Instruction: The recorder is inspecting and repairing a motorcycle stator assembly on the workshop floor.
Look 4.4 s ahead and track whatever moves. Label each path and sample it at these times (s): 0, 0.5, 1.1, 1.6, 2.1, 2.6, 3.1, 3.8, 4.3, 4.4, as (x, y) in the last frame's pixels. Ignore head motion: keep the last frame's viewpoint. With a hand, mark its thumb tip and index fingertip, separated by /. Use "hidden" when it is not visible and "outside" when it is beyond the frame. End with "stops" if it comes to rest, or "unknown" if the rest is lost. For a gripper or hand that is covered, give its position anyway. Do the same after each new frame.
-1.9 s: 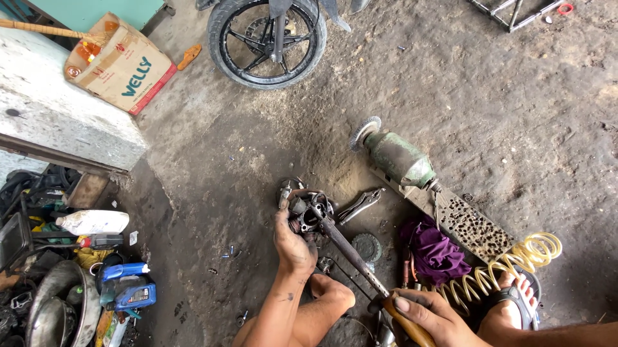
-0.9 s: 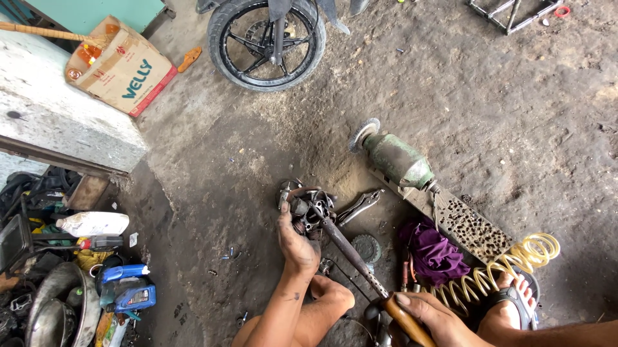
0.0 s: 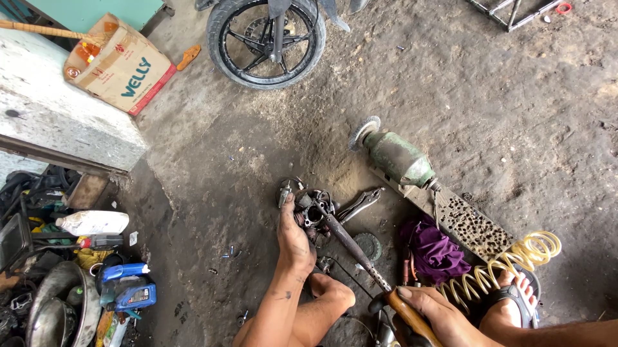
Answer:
left hand: (286, 206)/(299, 192) (290, 198)/(318, 198) (285, 204)/(299, 192) (288, 203)/(301, 192) (288, 202)/(306, 198) (282, 204)/(301, 203) (283, 206)/(301, 199) (285, 207)/(301, 198) (282, 208)/(296, 203) (283, 207)/(302, 195)

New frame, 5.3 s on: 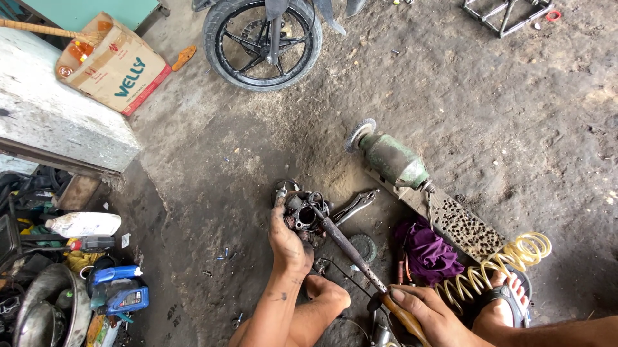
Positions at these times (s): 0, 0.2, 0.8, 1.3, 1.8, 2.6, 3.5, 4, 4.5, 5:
left hand: (279, 208)/(292, 202) (277, 208)/(294, 200) (280, 211)/(294, 201) (285, 207)/(304, 196) (285, 206)/(306, 196) (288, 202)/(306, 195) (282, 202)/(302, 197) (273, 199)/(288, 198) (269, 200)/(290, 192) (267, 203)/(289, 191)
right hand: (406, 298)/(395, 297) (406, 300)/(395, 298) (407, 298)/(395, 297) (407, 298)/(396, 297) (406, 296)/(396, 295) (408, 295)/(397, 295) (405, 293)/(393, 297) (419, 305)/(406, 296) (415, 312)/(409, 303) (414, 314)/(406, 305)

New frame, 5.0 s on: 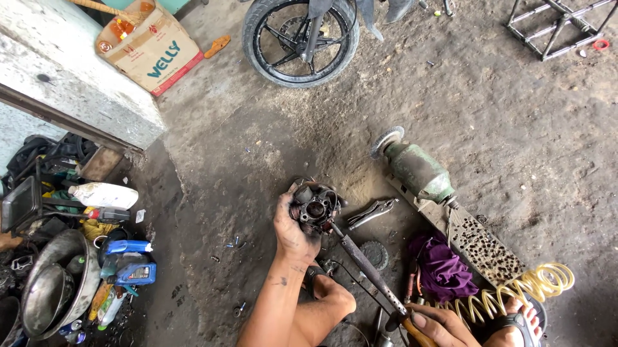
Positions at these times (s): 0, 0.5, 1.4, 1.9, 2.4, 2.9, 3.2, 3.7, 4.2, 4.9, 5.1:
right hand: (420, 324)/(412, 314) (417, 325)/(410, 313) (415, 327)/(408, 314) (416, 327)/(408, 314) (414, 331)/(408, 315) (412, 332)/(409, 314) (412, 333)/(409, 313) (412, 331)/(410, 314) (414, 333)/(411, 314) (415, 326)/(408, 315) (415, 327)/(408, 315)

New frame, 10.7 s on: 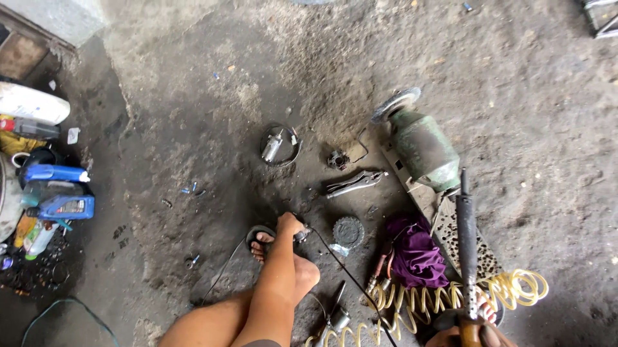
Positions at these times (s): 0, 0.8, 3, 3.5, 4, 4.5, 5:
soldering iron with wooden handle: (468, 262) (428, 265) (386, 277) (392, 298) (391, 300) (383, 292) (389, 304)
silver cylindrical motor part: (300, 233) (317, 186) (356, 256) (362, 251) (363, 253) (362, 256) (358, 246)
left hand: (305, 232)/(293, 227) (322, 177)/(324, 184) (360, 239)/(363, 242) (370, 238)/(363, 239) (372, 235)/(364, 242) (377, 238)/(364, 245) (369, 224)/(361, 235)
right hand: (486, 324)/(470, 306) (449, 307)/(440, 290) (429, 325)/(427, 317) outside/(425, 339) outside/(423, 342) outside/(427, 330) outside/(437, 344)

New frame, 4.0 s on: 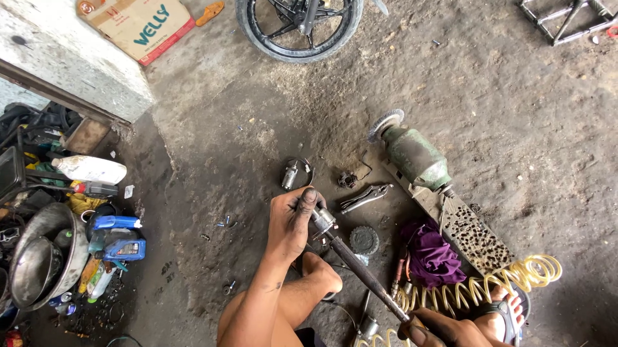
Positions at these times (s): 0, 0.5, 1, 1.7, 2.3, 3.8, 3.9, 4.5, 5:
left hand: (314, 194)/(323, 214) (318, 196)/(323, 216) (316, 192)/(324, 213) (316, 187)/(327, 209) (311, 185)/(326, 206) (303, 183)/(321, 204) (303, 184)/(321, 204) (305, 186)/(324, 206) (308, 190)/(325, 209)
right hand: (413, 332)/(408, 325) (421, 341)/(419, 323) outside/(419, 323) outside/(416, 324) outside/(407, 323) outside/(404, 333) outside/(409, 333) (411, 340)/(416, 335) (422, 345)/(419, 329)

